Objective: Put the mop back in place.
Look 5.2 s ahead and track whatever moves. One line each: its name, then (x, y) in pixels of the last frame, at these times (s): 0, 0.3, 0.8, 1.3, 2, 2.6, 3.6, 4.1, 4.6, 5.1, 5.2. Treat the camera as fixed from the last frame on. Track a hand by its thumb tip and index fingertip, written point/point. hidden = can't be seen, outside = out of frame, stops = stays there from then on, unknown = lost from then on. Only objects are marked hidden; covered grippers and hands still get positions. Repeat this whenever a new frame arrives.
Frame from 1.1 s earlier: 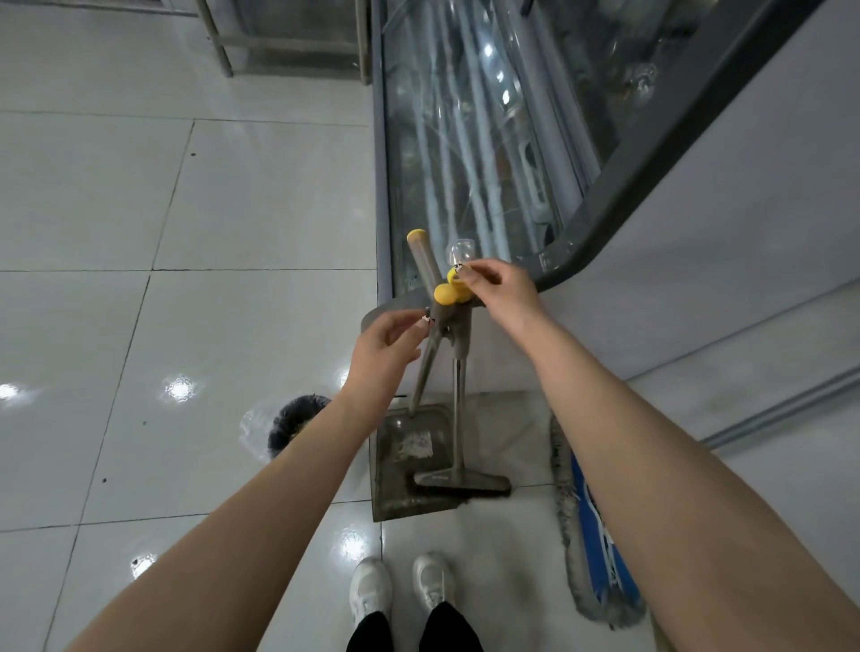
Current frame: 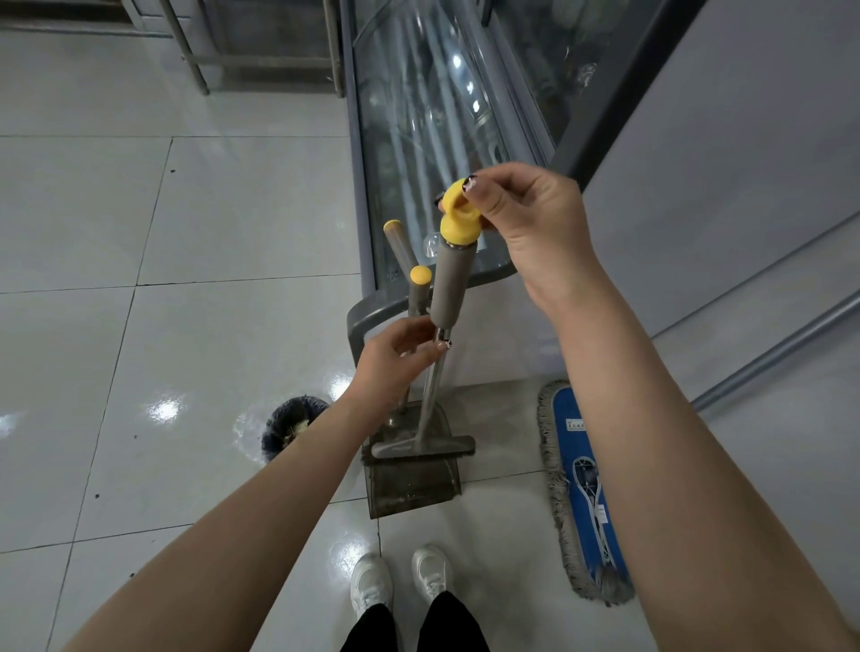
gray broom with yellow loop handle: (441, 327) (428, 320) (435, 328) (433, 301) (467, 282) (480, 290) (471, 287) (481, 280) (470, 287) (463, 283) (462, 279)
long-handled dustpan with yellow caps: (413, 470) (413, 470) (413, 470) (396, 441) (427, 413) (436, 426) (421, 442) (419, 438) (400, 429) stops
left hand: (442, 346)/(440, 320) (434, 337)/(432, 323) (432, 346)/(416, 320) (444, 352)/(416, 292) (470, 323)/(433, 306) (448, 324)/(422, 302) (449, 338)/(424, 317) (464, 338)/(436, 309) (462, 339)/(436, 302) (463, 343)/(434, 294) (464, 345)/(435, 292)
right hand: (460, 189)/(457, 190) (444, 151)/(439, 157) (428, 299)/(427, 278) (430, 273)/(430, 254) (478, 254)/(478, 235) (423, 300)/(464, 288) (422, 284)/(474, 270) (433, 278)/(460, 276) (426, 303)/(427, 277) (430, 291)/(432, 282) (433, 288)/(434, 280)

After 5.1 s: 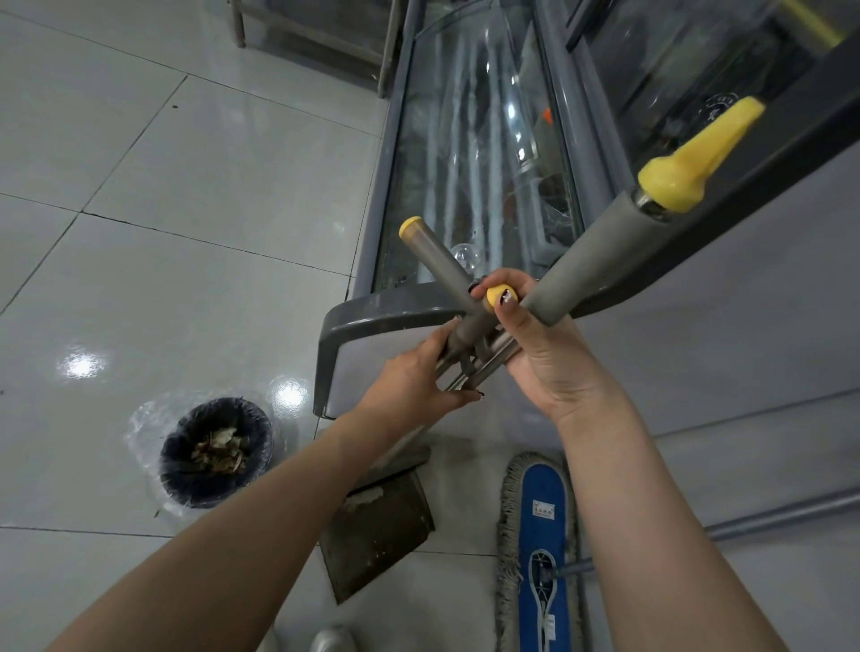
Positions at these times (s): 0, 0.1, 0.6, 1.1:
gray broom with yellow loop handle: (542, 308) (541, 302) (534, 309) (481, 326)
long-handled dustpan with yellow caps: (375, 524) (373, 526) (370, 518) (342, 530)
left hand: (479, 394)/(456, 316) (478, 396)/(457, 315) (466, 388)/(455, 326) (437, 406)/(429, 347)
right hand: (498, 304)/(480, 295) (503, 301)/(484, 295) (493, 307)/(473, 299) (432, 329)/(428, 309)

